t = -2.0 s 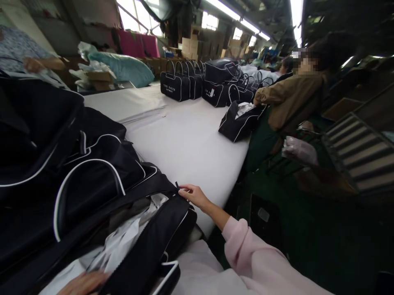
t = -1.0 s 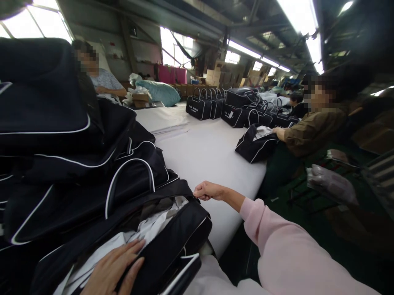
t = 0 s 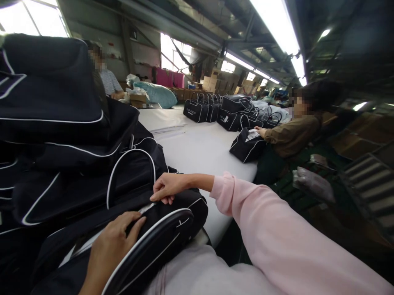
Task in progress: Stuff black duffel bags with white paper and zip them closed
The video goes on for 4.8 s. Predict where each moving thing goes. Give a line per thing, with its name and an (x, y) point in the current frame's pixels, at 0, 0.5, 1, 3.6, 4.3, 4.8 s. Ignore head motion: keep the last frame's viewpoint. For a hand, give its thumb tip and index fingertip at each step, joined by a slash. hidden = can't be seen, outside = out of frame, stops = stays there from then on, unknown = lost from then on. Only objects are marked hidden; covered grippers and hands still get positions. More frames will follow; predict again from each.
black duffel bag with white piping: (126, 242) (149, 220) (160, 212) (177, 206) (171, 208) (162, 215)
right hand: (148, 203)/(158, 201) (202, 185)/(199, 185) (207, 188)/(200, 190) (205, 184)/(197, 182) (205, 186)/(197, 184) (202, 186)/(195, 184)

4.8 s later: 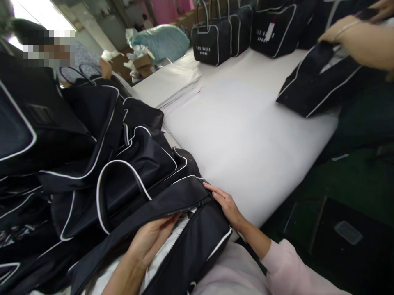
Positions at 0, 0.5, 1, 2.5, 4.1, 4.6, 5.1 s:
black duffel bag with white piping: (160, 242) (159, 264) (122, 288) outside outside (152, 251) (143, 261)
left hand: (176, 211)/(177, 193) outside outside outside outside/(95, 272) (182, 231)/(187, 220) unknown
right hand: (214, 192)/(206, 187) (212, 185)/(207, 181) outside outside (211, 233)/(209, 209) (210, 197)/(212, 193) (210, 205)/(209, 203)

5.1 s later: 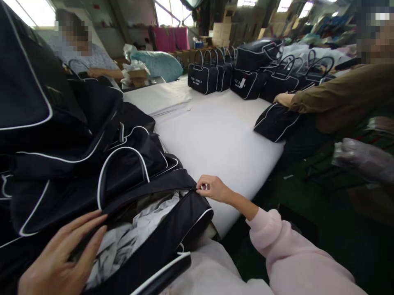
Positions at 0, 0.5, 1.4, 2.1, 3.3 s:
black duffel bag with white piping: (135, 238) (121, 257) outside (95, 288) (94, 290)
right hand: (198, 192)/(197, 191) (176, 207)/(177, 206) (80, 292)/(92, 285) (133, 260)/(133, 227) (138, 224)/(138, 232)

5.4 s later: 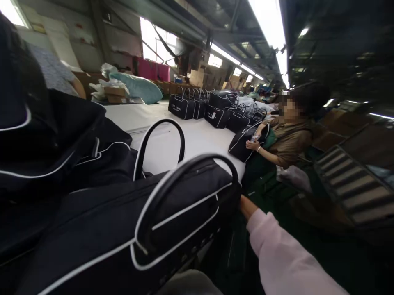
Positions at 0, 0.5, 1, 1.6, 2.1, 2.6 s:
black duffel bag with white piping: hidden (192, 182) (199, 171) (199, 171) (193, 172) (204, 164)

